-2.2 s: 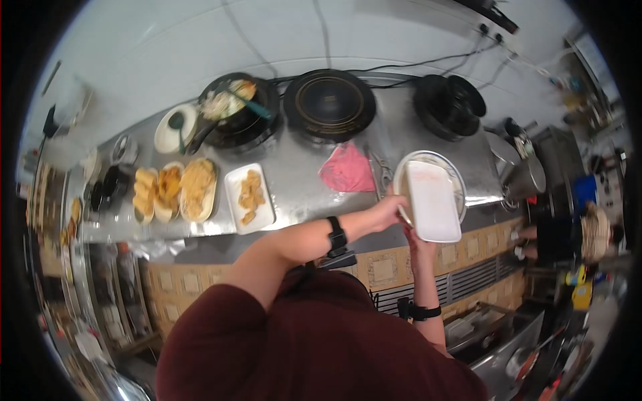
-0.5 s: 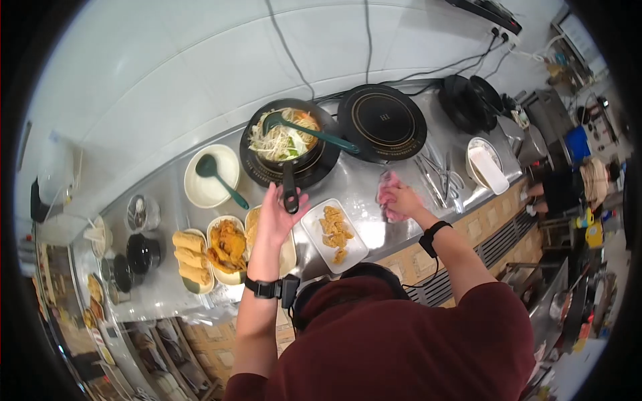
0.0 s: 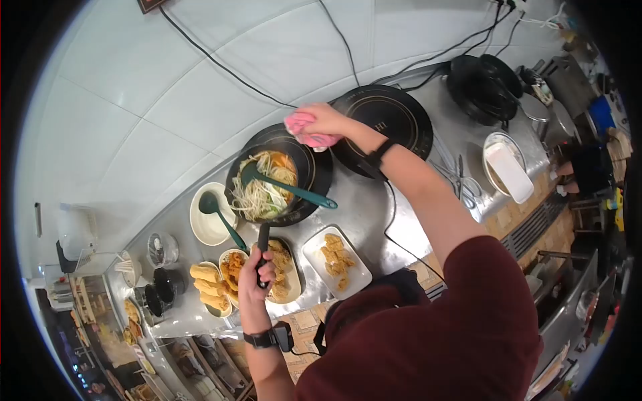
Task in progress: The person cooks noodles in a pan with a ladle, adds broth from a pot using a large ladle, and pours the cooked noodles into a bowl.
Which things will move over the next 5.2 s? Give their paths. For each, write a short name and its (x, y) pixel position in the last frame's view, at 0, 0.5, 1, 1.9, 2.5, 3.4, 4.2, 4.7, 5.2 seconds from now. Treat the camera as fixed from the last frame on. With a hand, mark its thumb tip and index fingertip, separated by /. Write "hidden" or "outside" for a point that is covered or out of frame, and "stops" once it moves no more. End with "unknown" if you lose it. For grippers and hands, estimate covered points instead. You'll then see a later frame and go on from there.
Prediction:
pink cloth: (309, 128) (316, 161) (312, 302) stops
black saucepan of noodles: (265, 184) (262, 183) (270, 168) stops
green ladle: (285, 185) (285, 185) (285, 185) (277, 188) (278, 204) (285, 208) (263, 200) (272, 186) (277, 193)
left hand: (255, 249)/(264, 253) (259, 244)/(262, 243) (262, 232)/(267, 235) (271, 232)/(274, 238) stops
right hand: (304, 132)/(297, 114) (323, 178)/(311, 171) (336, 184)/(330, 161) (310, 213)/(296, 192) (319, 237)/(306, 216) (329, 242)/(314, 224) (310, 219)/(289, 209) (304, 210)/(294, 191) (305, 227)/(300, 206)

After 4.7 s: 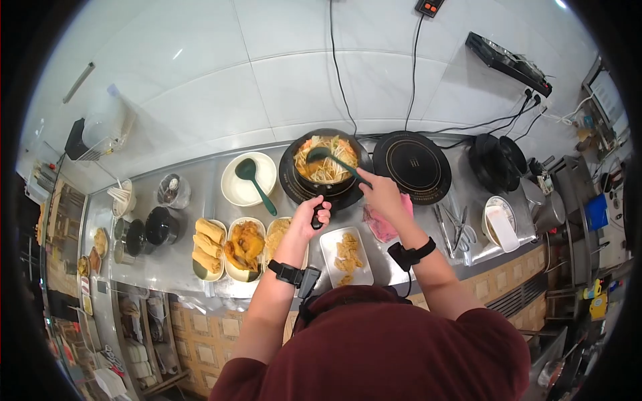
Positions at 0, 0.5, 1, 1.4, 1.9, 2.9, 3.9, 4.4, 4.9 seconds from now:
green ladle: (339, 162) (339, 170) (342, 171) (335, 172) (348, 165) (340, 170) (344, 176) (338, 160) (345, 176)
right hand: (363, 185)/(360, 169) (357, 200)/(357, 184) (366, 195)/(362, 179) (355, 203)/(355, 187) (373, 191)/(374, 173) (360, 202)/(357, 184) (369, 208)/(363, 189) (351, 186)/(352, 172) (373, 206)/(366, 189)

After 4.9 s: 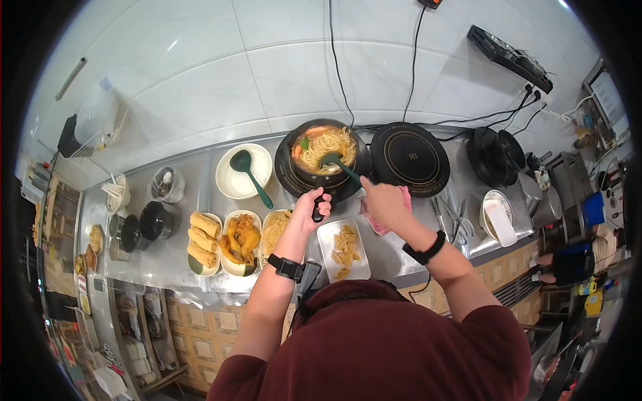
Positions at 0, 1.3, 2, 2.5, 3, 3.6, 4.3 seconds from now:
green ladle: (343, 167) (348, 150) (333, 163) (343, 172) hidden hidden hidden
left hand: (321, 189)/(319, 193) (321, 188)/(322, 196) (295, 216)/(307, 218) (312, 267)/(311, 279) (467, 313)/(464, 309) (533, 277)/(532, 278) (576, 280)/(576, 281)
right hand: (371, 199)/(365, 181) (367, 181)/(368, 165) (350, 196)/(360, 174) (433, 326)/(433, 329) (428, 382)/(425, 382) (504, 357)/(499, 359) (574, 348)/(573, 345)

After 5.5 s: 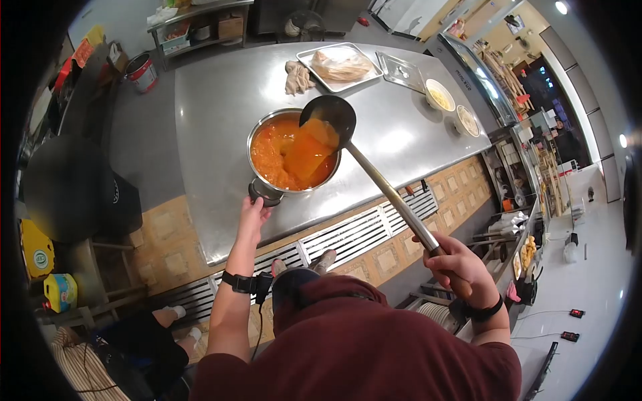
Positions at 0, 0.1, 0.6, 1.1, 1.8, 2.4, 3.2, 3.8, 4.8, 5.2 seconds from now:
large metal ladle with wooden handle: (381, 183) (381, 183) (358, 188) (350, 197) (375, 192) (365, 191) (377, 199) (395, 203) (481, 273) (516, 286)
left hand: (261, 198)/(260, 194) (260, 198)/(261, 196) (260, 197)/(261, 194) (260, 197)/(260, 194) (260, 198)/(261, 196) (260, 197)/(261, 195) (260, 197)/(260, 194) (260, 197)/(261, 195) (369, 237)/(360, 230) (426, 224)/(423, 223)
right hand: (432, 263)/(419, 241) (430, 271)/(418, 247) (403, 266)/(401, 237) (395, 243)/(386, 236) (419, 263)/(410, 236) (405, 259)/(400, 230) (438, 246)/(417, 237) (459, 260)/(433, 247) (507, 313)/(493, 302) (524, 312)/(518, 305)

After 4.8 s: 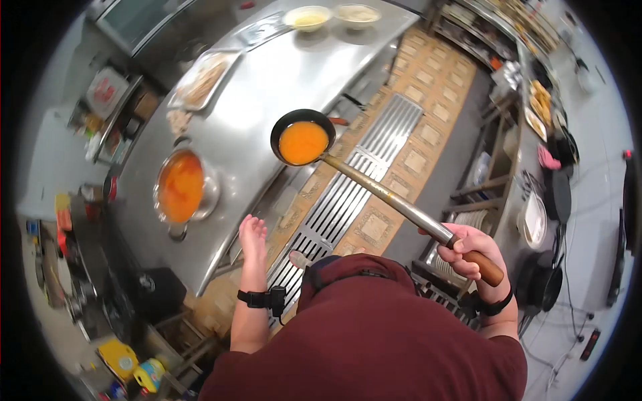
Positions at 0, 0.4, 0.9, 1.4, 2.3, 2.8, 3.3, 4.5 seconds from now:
large metal ladle with wooden handle: (381, 192) (519, 162) (579, 123) (591, 133) (592, 143) (589, 126) (530, 76) (198, 187)
left hand: (252, 219)/(249, 214) (333, 156)/(333, 157) (401, 73)/(401, 76) (415, 63)/(417, 65) (431, 58)/(432, 60) (402, 67)/(402, 68) (341, 142)/(343, 143) (220, 257)/(225, 258)
right hand: (460, 247)/(427, 232) (540, 207)/(526, 197) (592, 147)/(581, 138) (595, 140)/(593, 141) (594, 148)/(594, 151) (594, 138)/(591, 136) (568, 120)/(548, 108) (222, 201)/(224, 201)

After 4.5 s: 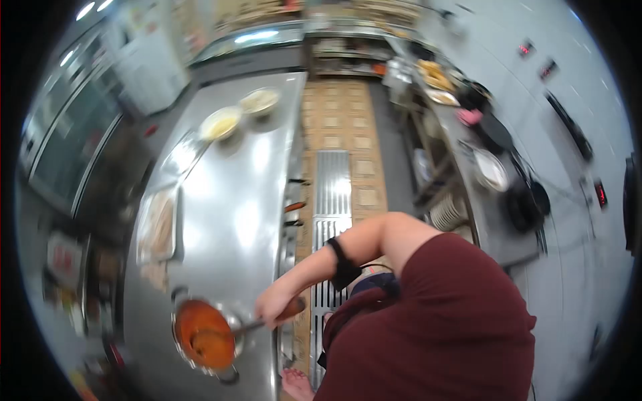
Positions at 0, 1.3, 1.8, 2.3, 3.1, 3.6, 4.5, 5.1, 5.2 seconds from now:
pink cloth: (469, 117) (468, 114) (461, 116) (445, 100) (463, 122) stops
white rectangular plate of fried pieces: (442, 97) (442, 97) (442, 97) (426, 76) (446, 102) stops
left hand: (285, 373)/(289, 372) (376, 82)/(375, 85) (432, 93)/(430, 96) (414, 68)/(414, 71) (437, 84)/(436, 89) (459, 70)/(459, 78) (468, 76)/(467, 76) stops
right hand: (277, 327)/(276, 326) (460, 108)/(464, 104) (456, 107)/(461, 107) (438, 93)/(441, 92) (467, 83)/(473, 85) (472, 82)/(477, 80) (469, 84)/(475, 84) (477, 81)/(481, 80) (476, 85)/(481, 84)

